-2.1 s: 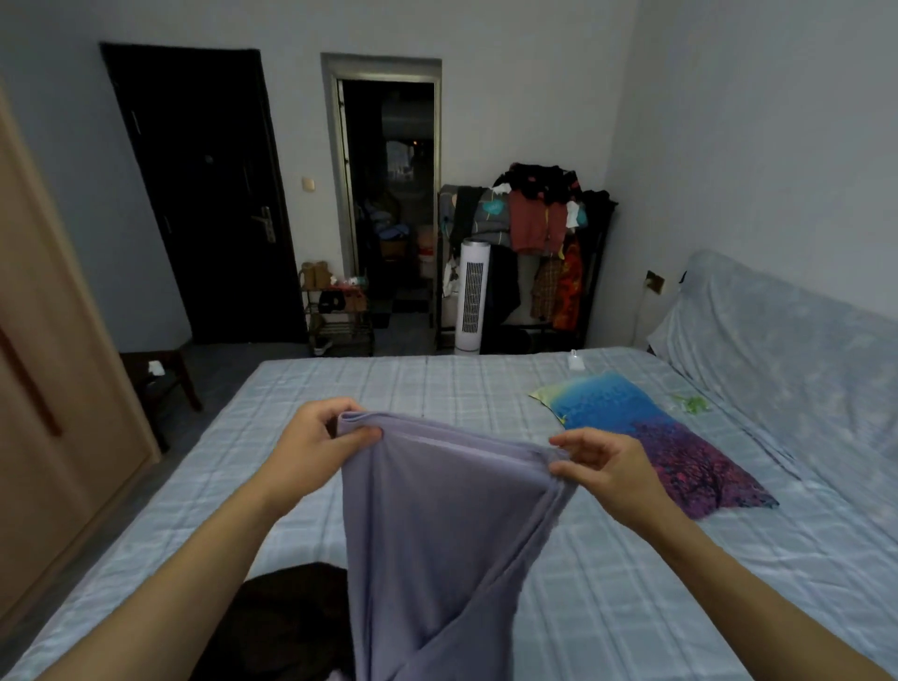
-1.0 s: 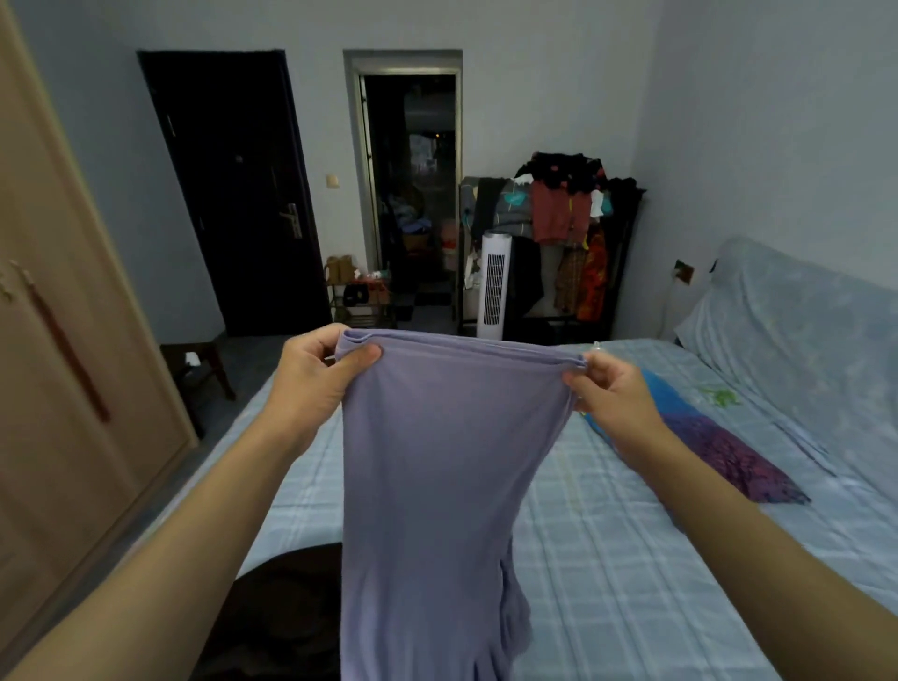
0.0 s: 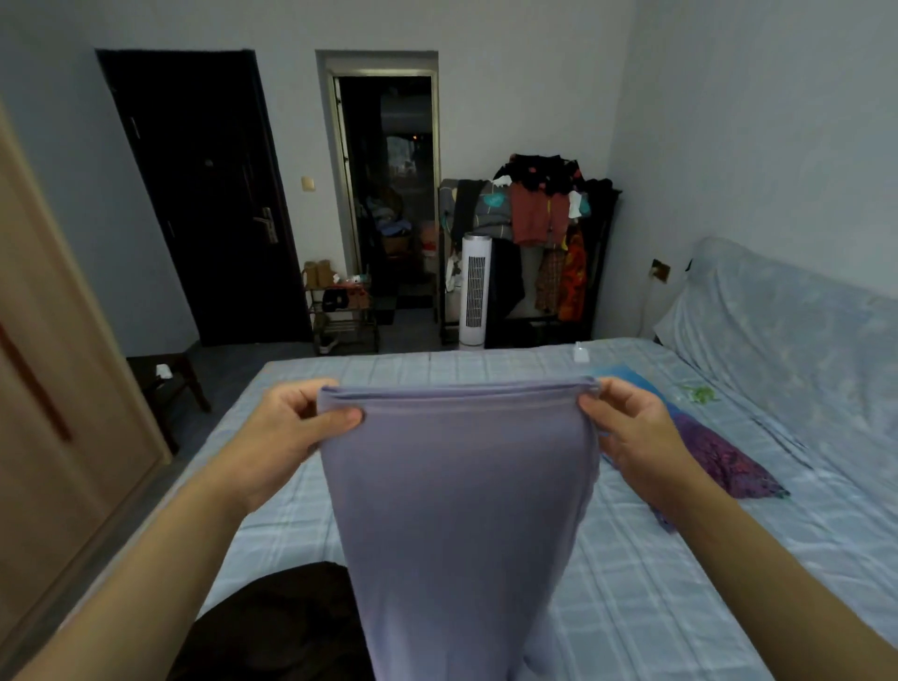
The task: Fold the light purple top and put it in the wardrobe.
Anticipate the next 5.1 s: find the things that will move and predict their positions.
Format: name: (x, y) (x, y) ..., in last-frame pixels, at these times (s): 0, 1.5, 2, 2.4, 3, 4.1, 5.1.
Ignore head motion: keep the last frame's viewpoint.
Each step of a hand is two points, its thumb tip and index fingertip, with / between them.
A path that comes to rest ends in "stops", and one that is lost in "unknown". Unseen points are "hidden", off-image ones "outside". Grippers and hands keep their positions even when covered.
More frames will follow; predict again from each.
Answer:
light purple top: (453, 513) (473, 487) outside outside outside outside outside
left hand: (371, 408)/(372, 407) (414, 419)/(423, 413) outside outside outside outside (434, 591)/(430, 589)
right hand: (583, 395)/(569, 390) (608, 409)/(607, 407) outside outside outside outside (559, 663)/(562, 665)

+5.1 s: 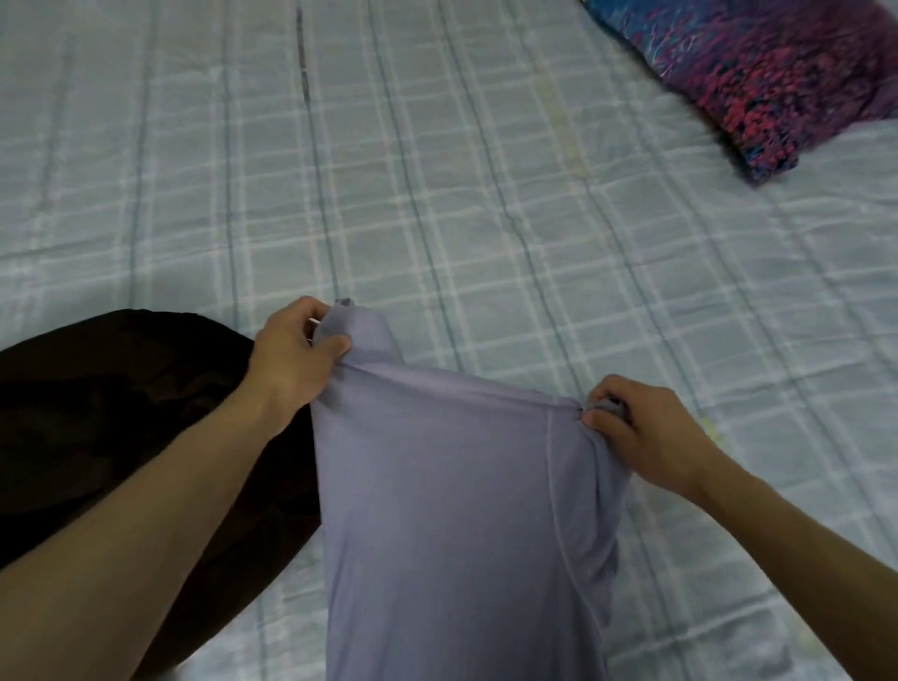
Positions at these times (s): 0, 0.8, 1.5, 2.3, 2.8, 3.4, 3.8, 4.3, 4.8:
light purple top: (463, 513) (453, 524) (454, 520) (453, 532) (465, 535) (469, 541) (478, 543) (508, 555) (484, 534)
left hand: (346, 335)/(338, 333) (459, 444)/(454, 396) (568, 474)/(578, 472) (579, 477)/(575, 493) (604, 471)/(582, 472) (632, 500)/(632, 486) (646, 495)/(593, 487) (692, 488)/(670, 486) (592, 446)/(597, 418)
right hand: (587, 413)/(595, 419) (637, 468)/(642, 469) (618, 446)/(572, 427) (641, 477)/(613, 446) (620, 516)/(623, 505) (612, 564)/(593, 526) (678, 558)/(671, 544) (700, 498)/(665, 469) (658, 494)/(700, 437)

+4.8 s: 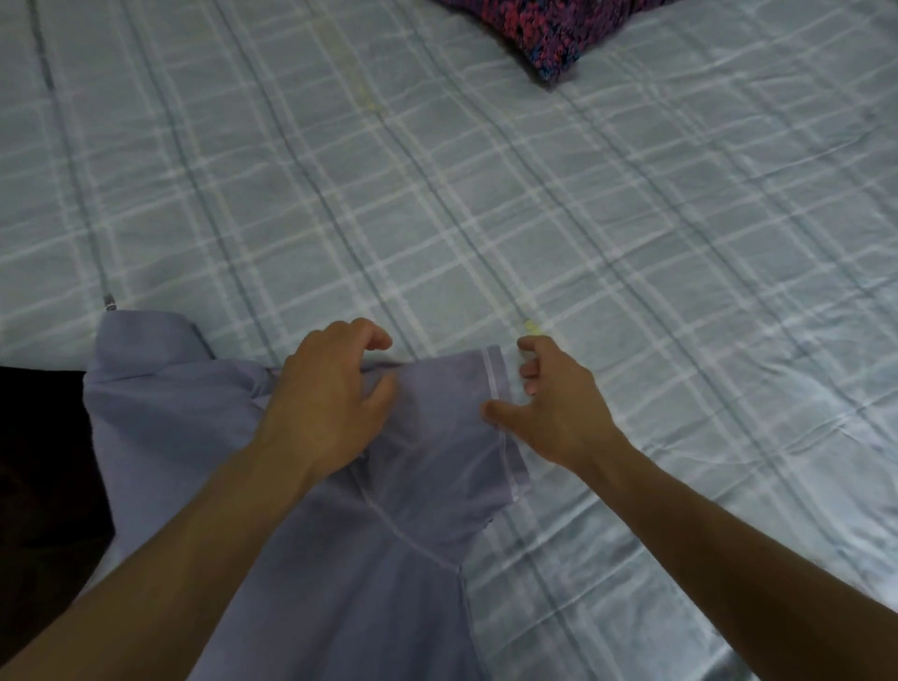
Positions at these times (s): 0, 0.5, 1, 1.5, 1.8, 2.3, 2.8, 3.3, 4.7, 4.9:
light purple top: (316, 506) (288, 506) (329, 504) (309, 539) (249, 605) (267, 616) (301, 570) (287, 556) outside outside
left hand: (387, 374)/(389, 344) (420, 458)/(411, 412) (362, 439)/(330, 388) (330, 469)/(309, 409) (126, 498)/(123, 446) (252, 509)/(241, 442) (296, 500)/(281, 432) (172, 407)/(123, 339) outside outside
right hand: (477, 407)/(518, 340) (448, 401)/(448, 393) (461, 377)/(474, 374) (430, 395)/(432, 411) outside/(263, 616) (282, 521)/(297, 416) (311, 544)/(324, 459) (281, 463)/(292, 391) outside outside

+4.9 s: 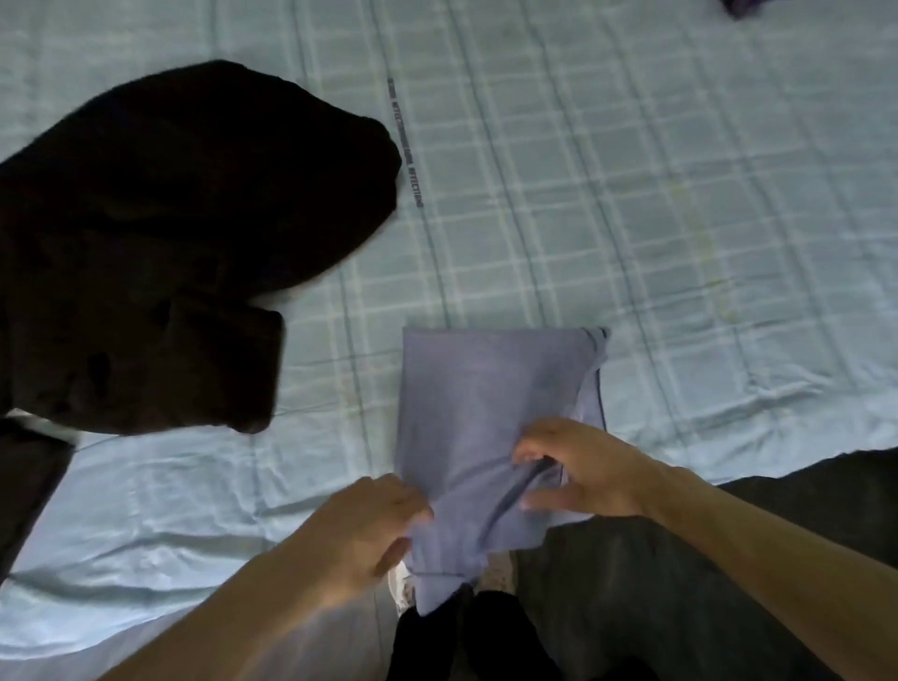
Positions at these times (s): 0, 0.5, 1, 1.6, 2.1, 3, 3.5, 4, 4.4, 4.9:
light purple top: (494, 438) (494, 444) (505, 318) (498, 309) (498, 309) (499, 295) (501, 295) (501, 302) (507, 299) (500, 352)
left hand: (401, 558)/(426, 534) (440, 350)/(440, 342) (443, 193)/(441, 185) (463, 237)/(455, 197) (464, 244)/(456, 201) (416, 364)/(430, 364) (438, 283)/(449, 284) (437, 194)/(444, 172) (434, 206)/(438, 193) (395, 418)/(427, 402)
right hand: (521, 498)/(520, 465) (538, 356)/(540, 332) (564, 200)/(569, 190) (507, 234)/(515, 188) (503, 254)/(506, 210) (547, 322)/(535, 319) (531, 258)/(523, 249) (533, 213)/(532, 174) (574, 219)/(572, 201) (576, 403)/(559, 379)

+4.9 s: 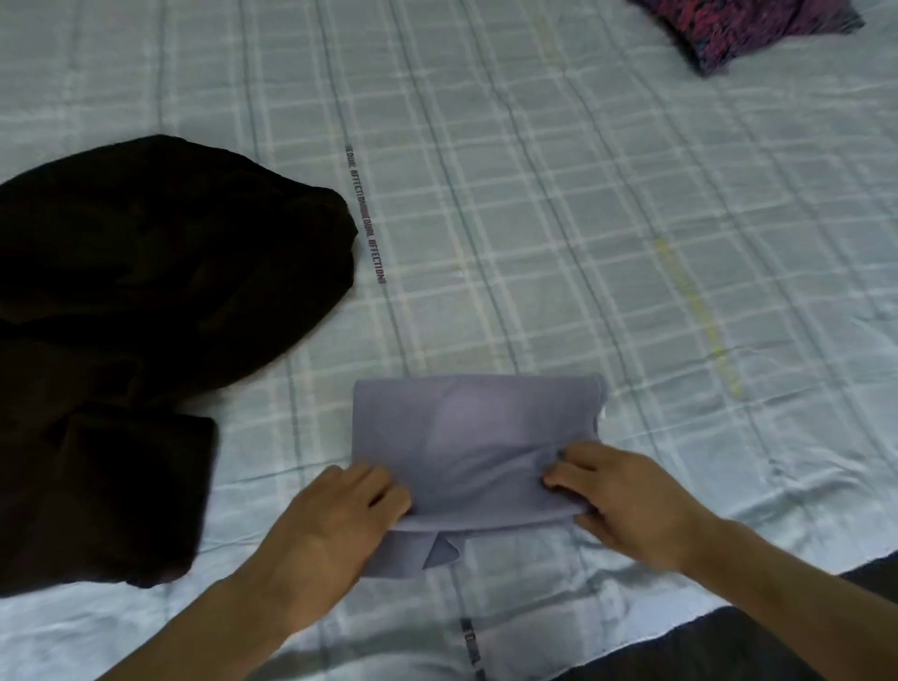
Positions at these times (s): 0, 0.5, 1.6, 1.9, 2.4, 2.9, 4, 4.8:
left hand: (348, 556)/(386, 537) (423, 410)/(430, 374) unknown
right hand: (572, 522)/(549, 490) (511, 417)/(509, 369) unknown

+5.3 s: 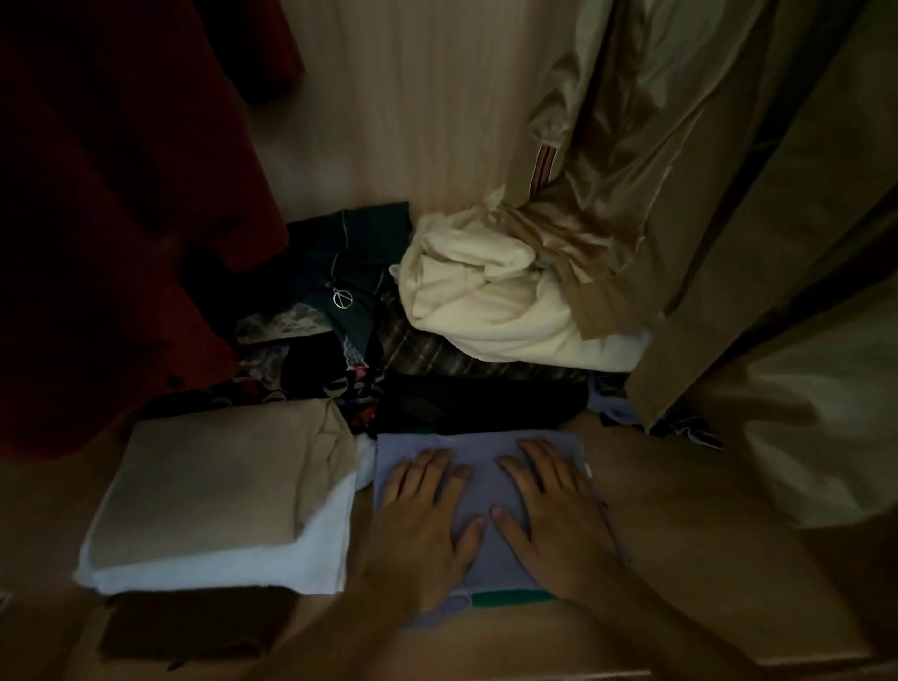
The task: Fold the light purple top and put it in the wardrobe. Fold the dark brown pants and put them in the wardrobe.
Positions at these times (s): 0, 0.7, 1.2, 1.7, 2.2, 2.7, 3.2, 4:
left hand: (480, 515)/(466, 470) (546, 574)/(538, 517) outside unknown
right hand: (495, 504)/(506, 460) (579, 594)/(600, 538) outside unknown

